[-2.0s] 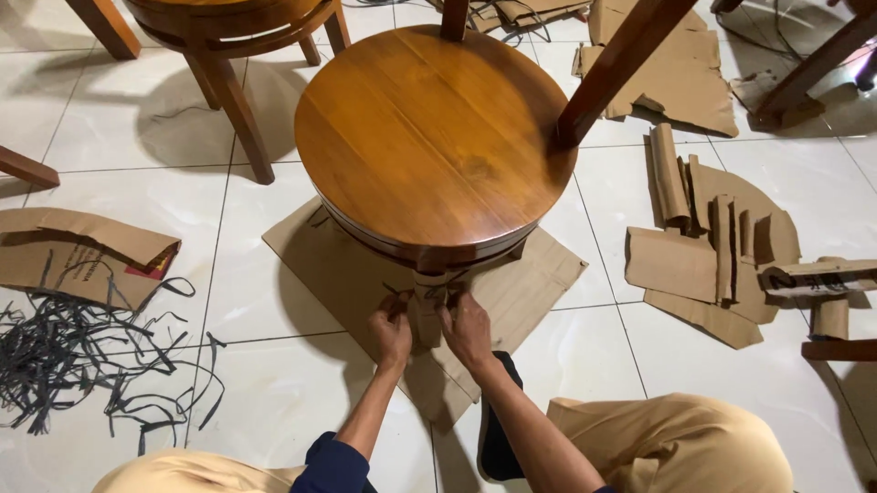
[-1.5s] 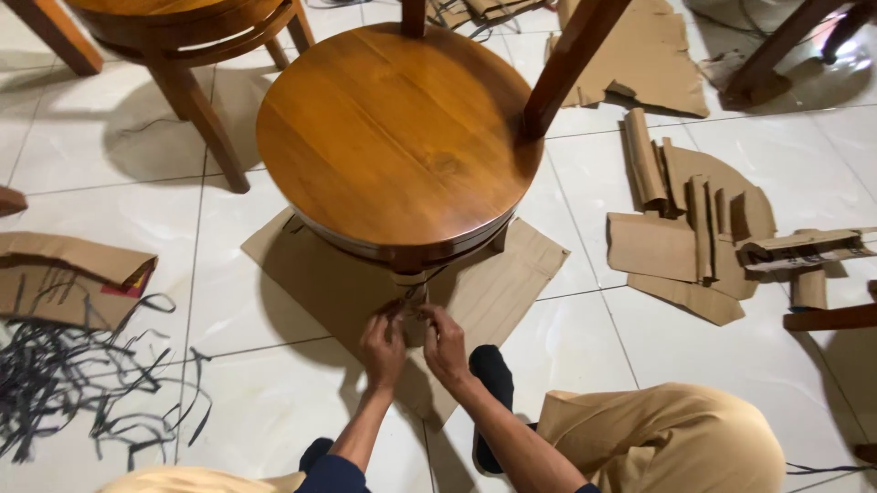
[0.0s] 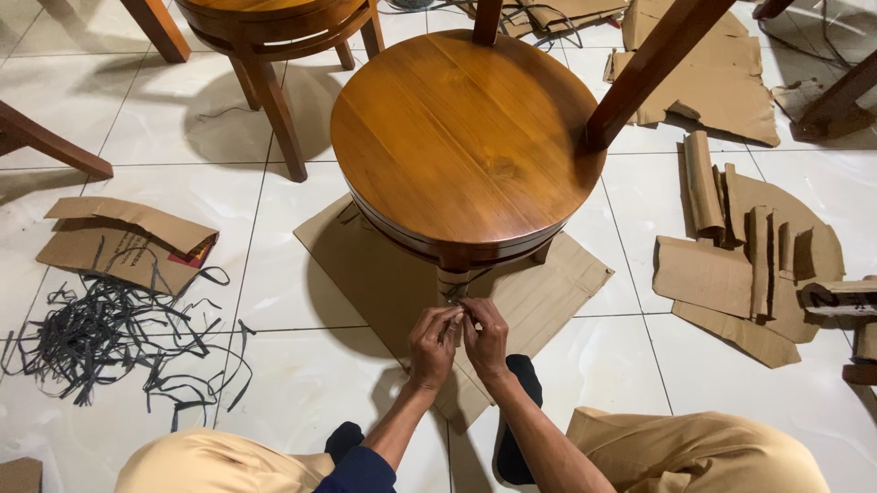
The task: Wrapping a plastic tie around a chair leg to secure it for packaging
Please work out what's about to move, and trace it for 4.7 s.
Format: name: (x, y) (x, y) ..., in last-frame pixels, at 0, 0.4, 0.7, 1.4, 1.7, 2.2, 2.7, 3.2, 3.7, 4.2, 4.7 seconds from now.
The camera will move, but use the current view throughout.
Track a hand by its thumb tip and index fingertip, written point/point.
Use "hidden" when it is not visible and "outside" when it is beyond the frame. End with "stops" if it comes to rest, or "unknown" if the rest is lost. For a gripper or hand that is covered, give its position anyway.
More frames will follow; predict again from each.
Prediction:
left hand: (460, 315)/(463, 312) (464, 313)/(466, 308) (457, 311)/(463, 304) (452, 305)/(445, 303) (459, 310)/(458, 301) (454, 311)/(456, 307) (461, 323)/(458, 324) (452, 303)/(447, 307) (455, 302)/(452, 325) (441, 301)/(441, 308) (435, 307)/(430, 311)
right hand: (465, 307)/(459, 301) (462, 307)/(450, 306) (462, 305)/(452, 311) (465, 307)/(456, 304) (465, 307)/(455, 303) (467, 303)/(458, 303) (469, 310)/(466, 308) (468, 309)/(469, 304) (465, 308)/(466, 310) (494, 289)/(485, 299) (502, 285)/(490, 291)

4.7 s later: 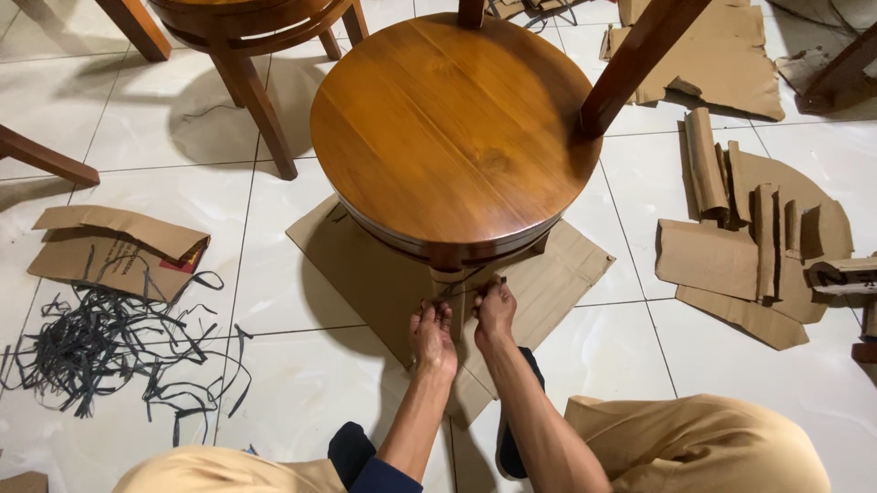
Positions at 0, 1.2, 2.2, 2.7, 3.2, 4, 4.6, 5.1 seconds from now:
black plastic tie: (463, 290) (457, 289) (455, 305) (459, 308) (457, 304) (453, 297) stops
left hand: (431, 305)/(427, 309) (452, 300)/(454, 303) (441, 300)/(442, 309) (444, 299)/(444, 308) (448, 297)/(445, 307) (451, 303)/(449, 305) (455, 307)/(451, 305) (439, 308)/(436, 306)
right hand: (499, 280)/(487, 287) (475, 291)/(475, 301) (459, 311)/(454, 319) (455, 310)/(454, 322) (459, 306)/(461, 312) (459, 296)/(454, 303) (462, 293)/(457, 305) (482, 290)/(471, 291)

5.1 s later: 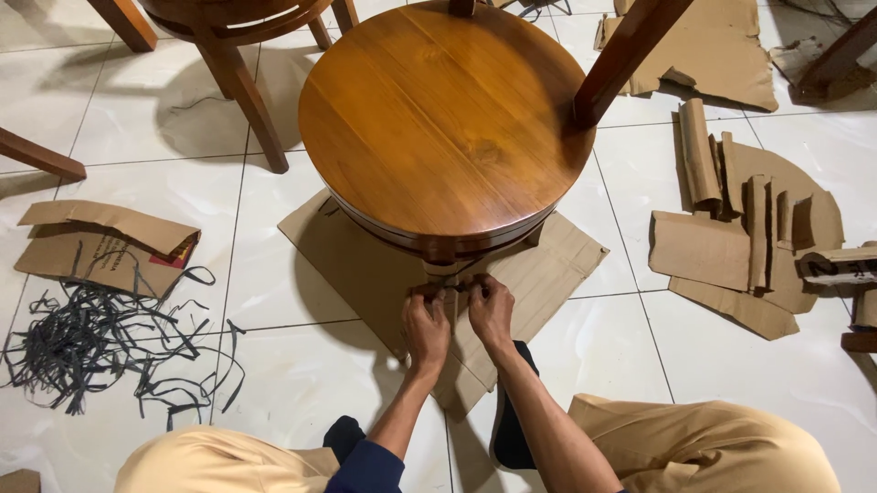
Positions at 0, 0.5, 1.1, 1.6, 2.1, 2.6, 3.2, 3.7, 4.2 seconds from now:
black plastic tie: (240, 382) (240, 382) (240, 382) (235, 361) hidden hidden (504, 346) hidden hidden
left hand: (436, 303)/(433, 301) (441, 300)/(431, 302) (308, 355)/(289, 350) (274, 353)/(261, 374) (197, 312)/(195, 307) (446, 381)/(440, 368) (529, 403)/(536, 406) (385, 333)/(375, 336) (381, 315)/(378, 313)
right hand: (479, 285)/(468, 286) (489, 283)/(473, 289) (350, 352)/(345, 359) (370, 355)/(363, 359) (340, 346)/(339, 359) (440, 350)/(430, 356) (494, 334)/(487, 326) (313, 487)/(295, 481) (298, 488)/outside

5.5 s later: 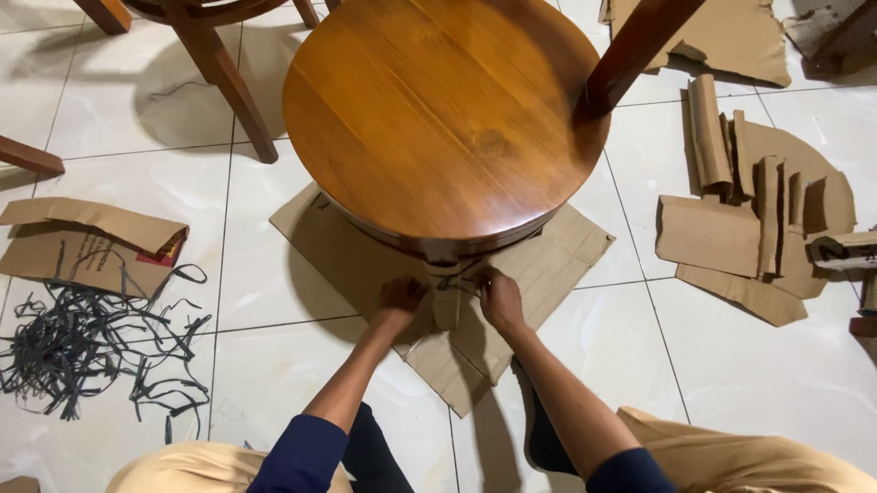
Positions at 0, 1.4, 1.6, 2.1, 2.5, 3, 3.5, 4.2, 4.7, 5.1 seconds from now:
black plastic tie: (445, 290) (465, 312) (462, 313) (459, 319) (459, 311) (458, 305) (450, 306) (453, 304) (455, 301) (461, 295)
left hand: (426, 294)/(419, 292) (456, 302)/(455, 308) (456, 305)/(453, 307) (452, 299)/(448, 307) (457, 303)/(452, 306) (452, 304)/(454, 315) (446, 303)/(446, 311) (440, 306)/(444, 311) (438, 307)/(437, 324) (437, 309)/(435, 329)
right hand: (480, 279)/(475, 279) (453, 324)/(454, 327) (469, 311)/(465, 310) (472, 317)/(460, 320) (475, 305)/(465, 315) (472, 299)/(461, 306) (454, 307)/(446, 308) (462, 296)/(463, 297) (466, 299)/(465, 298) (473, 298)/(473, 295)

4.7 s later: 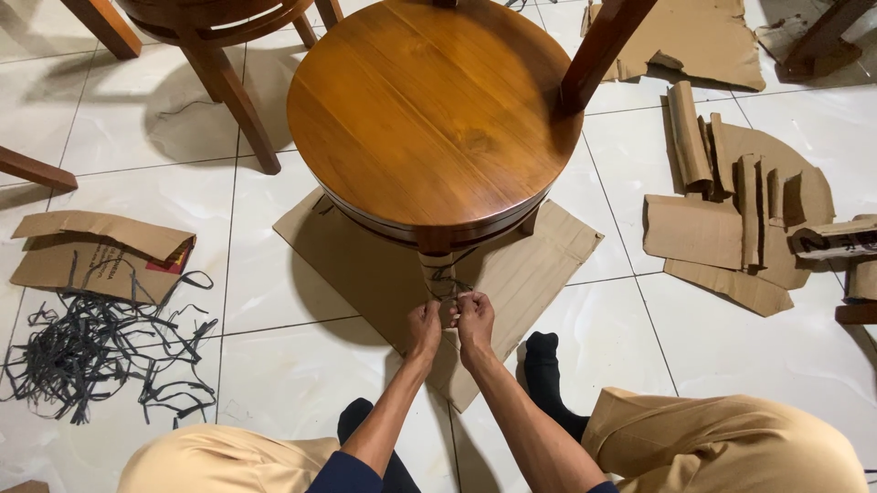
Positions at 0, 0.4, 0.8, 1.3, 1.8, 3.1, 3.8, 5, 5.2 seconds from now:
left hand: (437, 305)/(436, 322) (436, 307)/(434, 326) (435, 309)/(436, 328) (430, 318)/(430, 336) (445, 303)/(433, 315) (450, 301)/(445, 299) stops
right hand: (463, 296)/(462, 295) (469, 295)/(470, 293) (474, 276)/(472, 274) (468, 267)/(465, 262) (469, 265)/(466, 262) (449, 313)/(446, 312) (454, 296)/(454, 300) (454, 299)/(453, 297) (454, 303)/(451, 297)

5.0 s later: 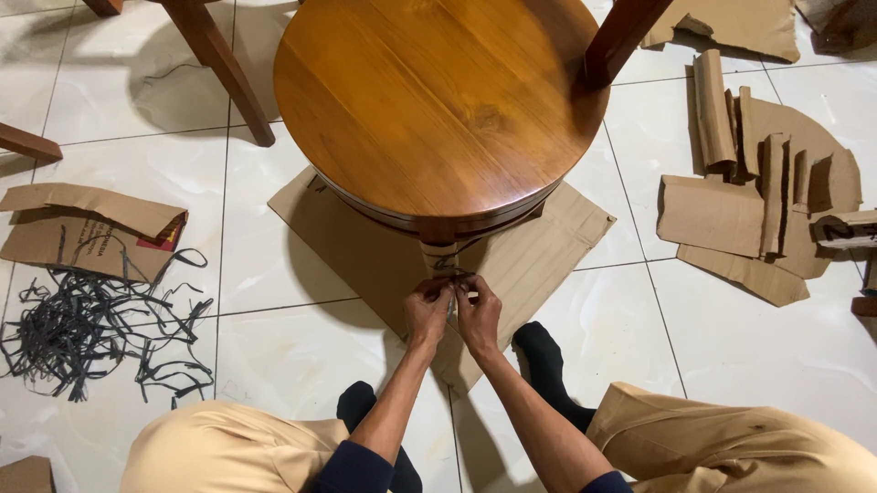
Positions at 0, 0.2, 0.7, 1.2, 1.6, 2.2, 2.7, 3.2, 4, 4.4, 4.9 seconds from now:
black plastic tie: (454, 281) (453, 279) (451, 280) (454, 278) (456, 276) (458, 277) (457, 280) (476, 276) stops
black plastic tie: hidden hidden hidden hidden hidden hidden hidden (188, 375) (175, 392) (135, 320) (424, 345)
left hand: (452, 285)/(450, 289) (450, 285)/(448, 288) (440, 275)/(445, 288) (453, 291)/(450, 288) (447, 289)/(447, 296) (438, 290)/(444, 297) (439, 297)/(442, 298) (374, 313)/(377, 320) (236, 342)/(212, 362) (208, 309)/(172, 310) (429, 369)/(438, 362)
right hand: (458, 287)/(457, 285) (458, 292)/(455, 285) (459, 283)/(457, 283) (461, 284)/(455, 281) (469, 277)/(461, 280) (480, 276)/(468, 280) (478, 273)/(468, 275) (443, 300)/(432, 305) (347, 345)/(346, 351) (354, 340)/(352, 347) (441, 317)/(442, 318)

